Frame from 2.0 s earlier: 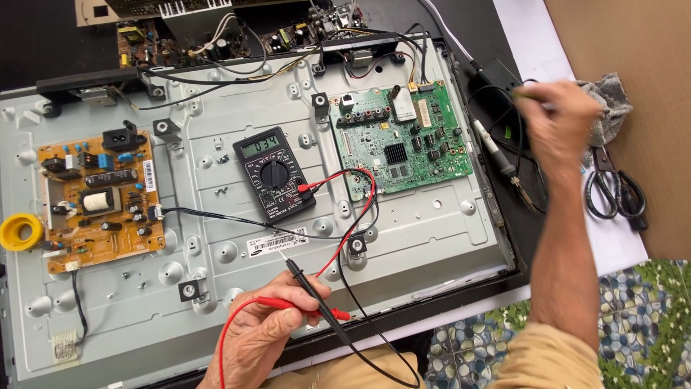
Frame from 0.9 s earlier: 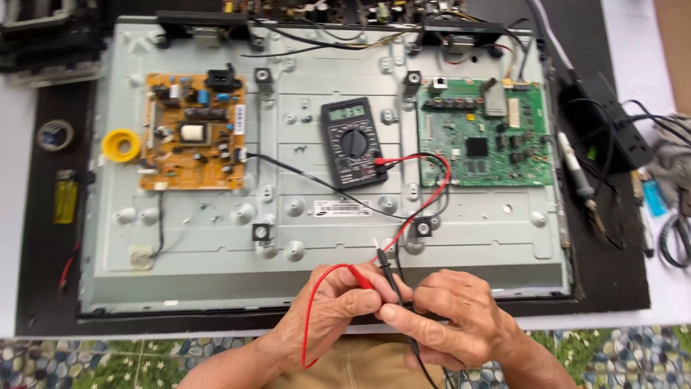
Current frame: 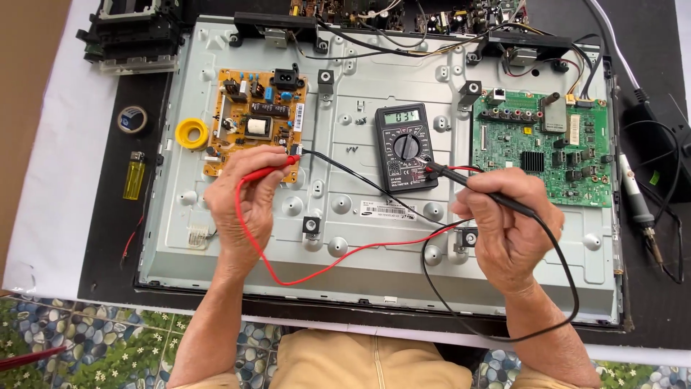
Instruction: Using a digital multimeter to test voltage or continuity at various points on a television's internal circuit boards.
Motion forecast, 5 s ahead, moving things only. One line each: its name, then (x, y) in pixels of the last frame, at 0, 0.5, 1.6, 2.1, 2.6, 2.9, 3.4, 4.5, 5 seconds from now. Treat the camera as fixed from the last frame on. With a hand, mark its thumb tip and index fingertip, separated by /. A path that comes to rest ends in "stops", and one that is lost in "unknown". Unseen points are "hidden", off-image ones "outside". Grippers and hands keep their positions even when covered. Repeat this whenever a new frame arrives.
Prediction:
red multimeter probe with lead: (272, 168) (281, 160) (283, 166) (285, 166) (288, 166) (285, 168) (284, 167) (278, 166) (274, 139)
black multimeter probe with lead: (475, 187) (582, 195) (611, 193) (644, 169) (647, 94) (624, 99) (618, 105) stops
left hand: (285, 164)/(283, 158) (286, 158)/(288, 151) (291, 161)/(290, 156) (292, 162)/(291, 157) (294, 162)/(292, 158) (294, 164)/(292, 159) (293, 163)/(291, 158) (288, 162)/(288, 157) (283, 132)/(283, 133)
right hand: (479, 192)/(480, 185) (621, 217)/(592, 208) (620, 201)/(626, 194) (652, 166)/(648, 161) (659, 85)/(647, 91) (639, 93)/(627, 96) (631, 103)/(627, 100) (628, 100)/(617, 108) (625, 103)/(615, 109)

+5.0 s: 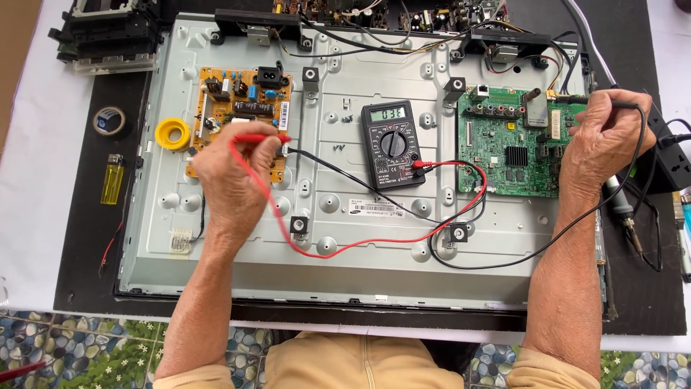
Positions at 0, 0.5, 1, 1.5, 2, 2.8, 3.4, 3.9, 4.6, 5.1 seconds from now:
red multimeter probe with lead: (262, 138) (245, 35) (251, 33) (258, 33) (259, 30) (255, 30) (256, 29) (257, 32) (262, 36) (263, 36)
black multimeter probe with lead: (596, 100) (624, 28) (550, 21) (546, 29) (539, 42) (535, 46) stops
left hand: (272, 131)/(272, 132) (254, 28)/(251, 24) (260, 27)/(257, 26) (267, 32)/(268, 29) (265, 26)/(269, 27) (261, 25)/(263, 22) (265, 25)/(265, 22) (267, 27)/(264, 24) (269, 34)/(274, 29) (269, 38)/(273, 27)
right hand: (605, 97)/(595, 103) (647, 10)/(636, 16) (560, 9)/(553, 15) (552, 21)/(540, 24) (542, 32)/(531, 41) (541, 33)/(529, 43) stops

